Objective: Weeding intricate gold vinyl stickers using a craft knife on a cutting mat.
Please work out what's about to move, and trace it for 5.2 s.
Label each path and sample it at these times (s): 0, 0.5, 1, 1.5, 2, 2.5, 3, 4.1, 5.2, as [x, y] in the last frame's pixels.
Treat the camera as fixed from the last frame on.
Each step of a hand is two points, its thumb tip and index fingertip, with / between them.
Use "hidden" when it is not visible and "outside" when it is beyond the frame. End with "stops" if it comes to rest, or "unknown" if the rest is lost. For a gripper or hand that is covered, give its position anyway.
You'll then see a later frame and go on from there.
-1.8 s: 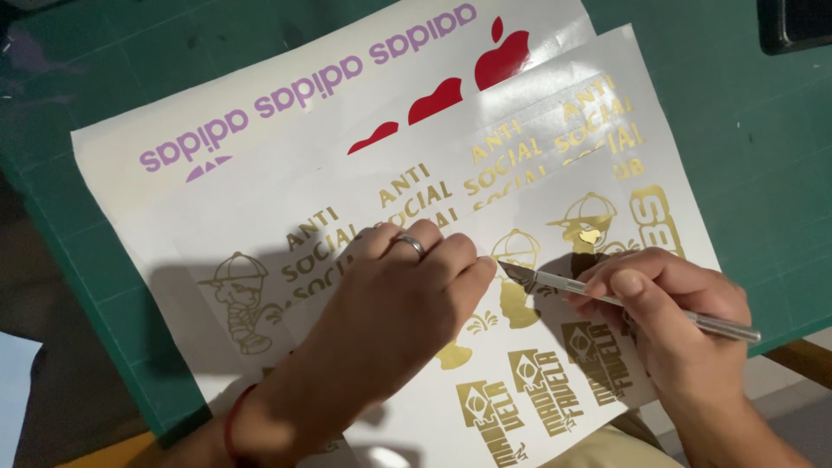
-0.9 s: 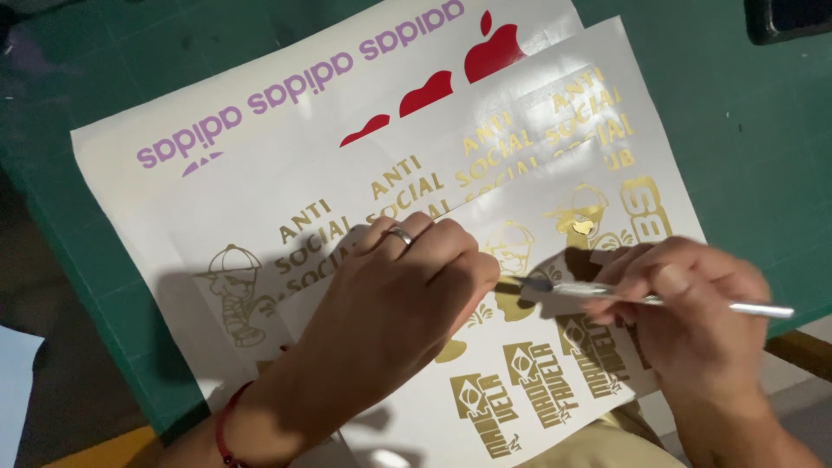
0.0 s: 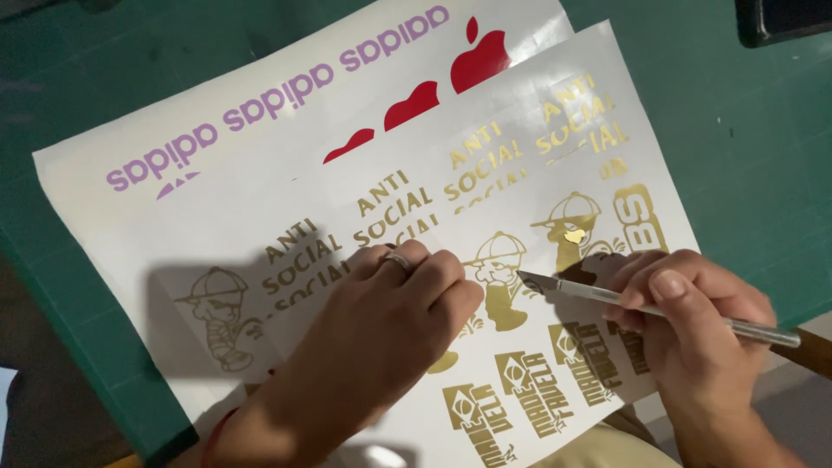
silver craft knife: [658, 307] [658, 309] [655, 308] [657, 316] [650, 322] [641, 317] [639, 317] [666, 318] [626, 339]
left hand: [383, 326]/[447, 316] [440, 291]/[441, 320] [443, 295]/[449, 317] [434, 293]/[447, 316] [428, 299]/[451, 311] [463, 302]/[472, 305] [488, 303]/[466, 335] [465, 304]/[470, 317] [435, 290]/[450, 319]
right hand: [660, 277]/[630, 303] [661, 281]/[630, 304] [662, 281]/[634, 308] [663, 287]/[636, 316] [648, 289]/[623, 317] [635, 287]/[610, 310] [628, 284]/[603, 310] [682, 301]/[650, 310] [607, 314]/[592, 330]

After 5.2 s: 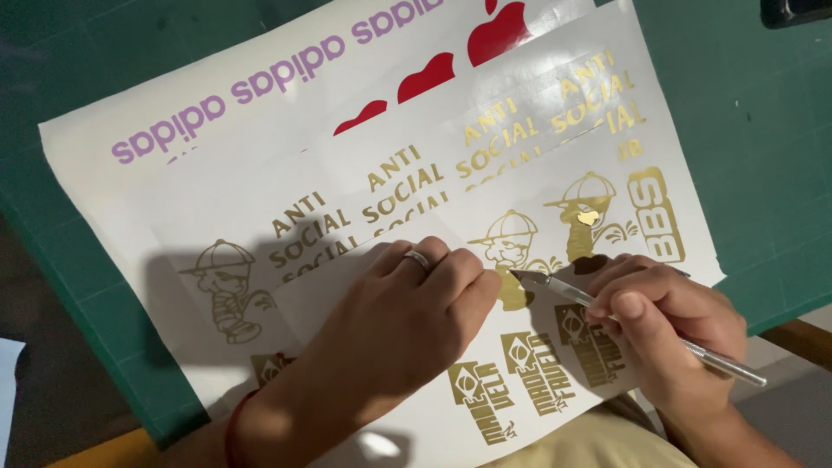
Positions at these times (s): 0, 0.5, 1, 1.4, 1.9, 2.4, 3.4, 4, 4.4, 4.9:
left hand: [449, 271]/[462, 301] [467, 270]/[476, 284] [444, 275]/[471, 294] [456, 274]/[469, 290] [426, 284]/[462, 297] [468, 280]/[470, 302] [448, 269]/[463, 299] [447, 269]/[469, 297] [445, 279]/[472, 285] [462, 270]/[473, 291]
right hand: [622, 301]/[605, 316] [614, 306]/[596, 320] [625, 309]/[602, 320] [642, 311]/[618, 323] [620, 303]/[601, 323] [608, 302]/[589, 322] [630, 302]/[608, 321] [620, 303]/[599, 324] [612, 303]/[594, 322] [606, 306]/[583, 322]

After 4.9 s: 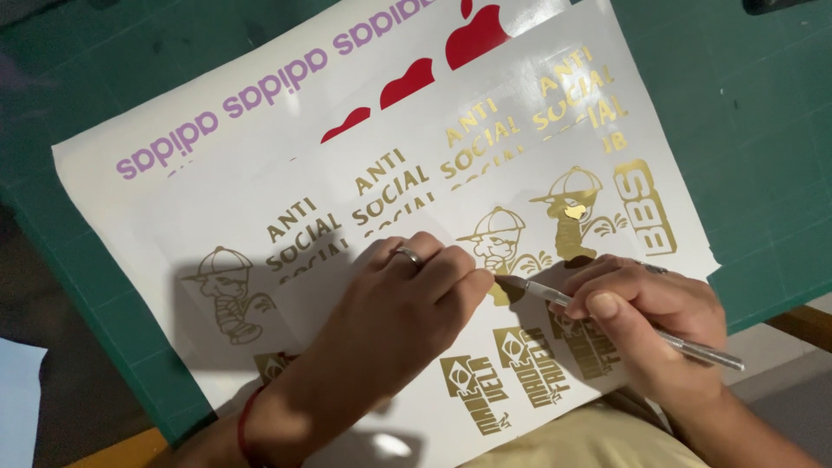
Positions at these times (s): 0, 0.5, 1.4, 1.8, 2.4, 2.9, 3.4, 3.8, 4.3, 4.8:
silver craft knife: [619, 320] [643, 326] [632, 317] [624, 318] [643, 326] [626, 319] [623, 319] [638, 324] stops
left hand: [453, 267]/[465, 288] [476, 273]/[460, 296] [441, 271]/[460, 290] [448, 271]/[466, 283] [454, 281]/[467, 295] [449, 267]/[459, 291] [456, 275]/[473, 285] [463, 271]/[475, 294] [453, 289]/[472, 291] [439, 277]/[462, 302]
right hand: [597, 298]/[577, 316] [631, 306]/[606, 322] [613, 289]/[595, 311] [601, 291]/[586, 314] [632, 305]/[608, 322] [607, 296]/[587, 314] [608, 298]/[585, 317] [630, 309]/[607, 325] [630, 302]/[604, 321] [621, 297]/[597, 317]

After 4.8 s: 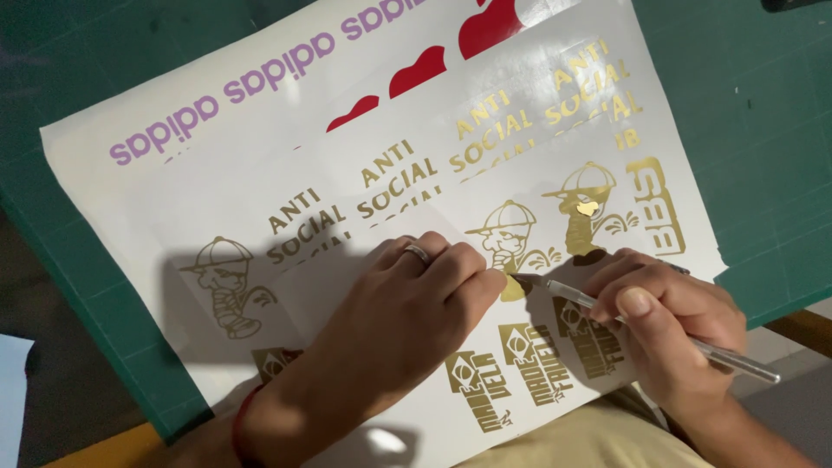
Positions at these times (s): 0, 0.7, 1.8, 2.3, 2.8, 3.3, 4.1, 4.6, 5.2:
silver craft knife: [645, 326] [647, 332] [647, 317] [643, 312] [658, 317] [654, 323] [649, 318] [646, 319] [669, 327]
left hand: [444, 274]/[467, 301] [462, 279]/[480, 299] [468, 271]/[477, 289] [465, 268]/[477, 288] [515, 268]/[486, 292] [468, 278]/[475, 302] [498, 256]/[483, 282] [506, 263]/[498, 264] [492, 270]/[488, 289]
right hand: [629, 298]/[603, 317] [633, 304]/[612, 325] [630, 287]/[604, 307] [626, 282]/[603, 306] [652, 291]/[621, 314] [646, 296]/[616, 317] [632, 286]/[607, 310] [625, 286]/[602, 314] [668, 299]/[636, 325]

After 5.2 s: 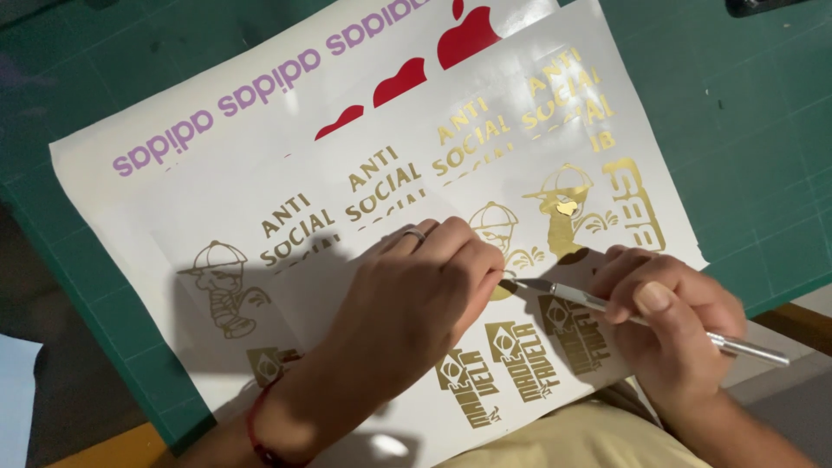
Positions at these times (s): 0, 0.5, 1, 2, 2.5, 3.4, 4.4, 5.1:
silver craft knife: [647, 320] [639, 317] [641, 326] [634, 321] [630, 323] [646, 325] [674, 320] [660, 340]
left hand: [477, 268]/[472, 287] [472, 283]/[469, 286] [506, 295]/[492, 288] [447, 288]/[452, 311] [456, 300]/[459, 316] [496, 294]/[480, 300] [487, 314]/[473, 318] [508, 344]/[499, 308]
right hand: [645, 293]/[617, 319] [637, 290]/[614, 315] [637, 303]/[612, 323] [623, 293]/[606, 315] [615, 296]/[598, 319] [650, 300]/[626, 328] [664, 280]/[642, 318] [655, 318]/[641, 338]

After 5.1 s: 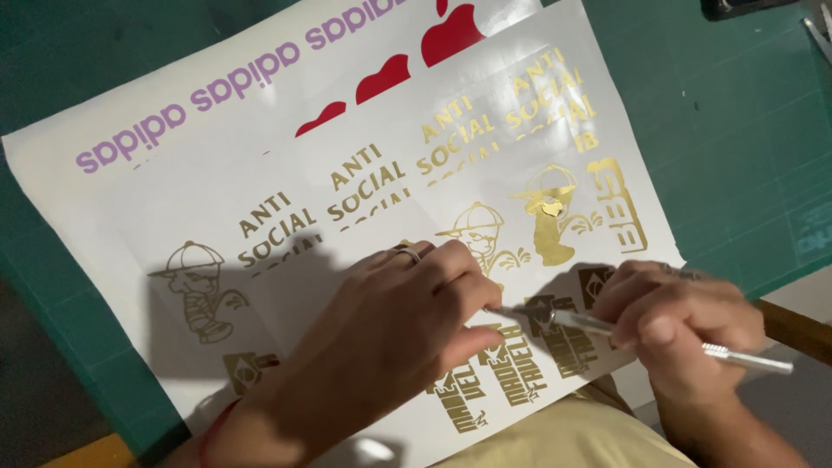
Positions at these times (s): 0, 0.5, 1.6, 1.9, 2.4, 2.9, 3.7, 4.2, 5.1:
silver craft knife: [647, 338] [685, 354] [642, 322] [639, 322] [638, 324] [636, 326] [632, 321] [633, 321] [627, 316]
left hand: [497, 345]/[489, 308] [475, 305]/[456, 321] [409, 313]/[429, 331] [443, 301]/[459, 302] [463, 276]/[472, 293] [461, 269]/[469, 290] [489, 292]/[471, 288] [467, 287]/[461, 316] [457, 291]/[444, 302]
right hand: [643, 316]/[629, 337] [679, 340]/[648, 345] [638, 288]/[621, 321] [631, 287]/[611, 318] [625, 290]/[609, 323] [622, 292]/[606, 324] [623, 288]/[602, 322] [643, 299]/[618, 326] [618, 281]/[601, 316]

